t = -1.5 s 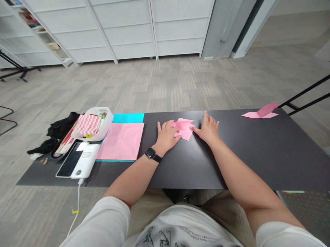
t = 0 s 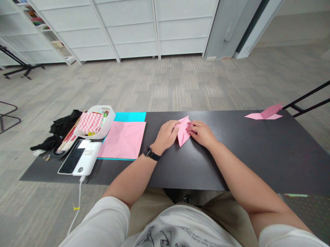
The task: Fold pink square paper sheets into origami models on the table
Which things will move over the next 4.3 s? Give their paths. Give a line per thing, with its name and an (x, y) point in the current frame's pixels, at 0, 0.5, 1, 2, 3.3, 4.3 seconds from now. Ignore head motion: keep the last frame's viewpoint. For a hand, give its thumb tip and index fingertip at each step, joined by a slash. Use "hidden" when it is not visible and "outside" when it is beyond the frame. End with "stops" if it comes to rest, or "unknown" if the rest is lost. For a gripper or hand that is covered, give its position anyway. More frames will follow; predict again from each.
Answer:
left hand: (178, 127)/(181, 124) (178, 131)/(181, 130) (178, 135)/(185, 133) (178, 137)/(186, 136) (178, 134)/(184, 133) (182, 137)/(184, 132)
right hand: (189, 132)/(185, 131) (187, 131)/(184, 132) (187, 130)/(182, 129) (189, 143)/(184, 129) (188, 137)/(182, 132) (189, 131)/(184, 129)

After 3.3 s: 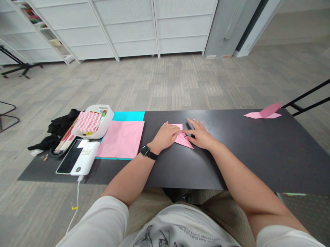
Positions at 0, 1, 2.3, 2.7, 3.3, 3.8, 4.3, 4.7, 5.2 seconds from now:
right hand: (187, 137)/(181, 132) (188, 131)/(183, 128) (194, 127)/(201, 116) (197, 125)/(201, 117) (193, 129)/(190, 128) (192, 127)/(189, 127) (185, 131)/(182, 130) (186, 129)/(184, 127) (187, 138)/(185, 130)

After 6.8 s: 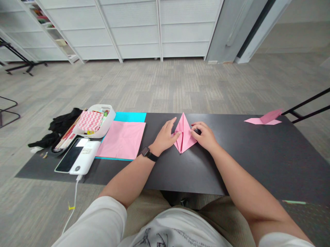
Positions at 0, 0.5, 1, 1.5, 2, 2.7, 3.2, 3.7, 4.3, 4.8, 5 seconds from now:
left hand: (179, 133)/(178, 119) (181, 131)/(177, 131) (176, 129)/(180, 130) (181, 136)/(184, 134) (177, 136)/(180, 138) (181, 137)/(183, 137) (174, 136)/(180, 141) (181, 138)/(186, 136) (174, 137)/(183, 134) (178, 140)/(186, 138) (180, 143)/(186, 139)
right hand: (190, 131)/(191, 133) (187, 134)/(189, 124) (195, 131)/(189, 132) (194, 137)/(184, 136) (189, 137)/(185, 134) (188, 138)/(185, 139) (198, 135)/(185, 132) (194, 135)/(183, 133) (193, 135)/(181, 133) (191, 135)/(185, 136) (191, 135)/(186, 136)

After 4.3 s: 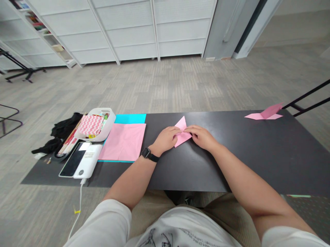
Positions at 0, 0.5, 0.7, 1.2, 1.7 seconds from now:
left hand: (175, 137)/(183, 133) (179, 140)/(187, 137) (181, 143)/(187, 138) (185, 142)/(186, 140) (184, 142)/(184, 135)

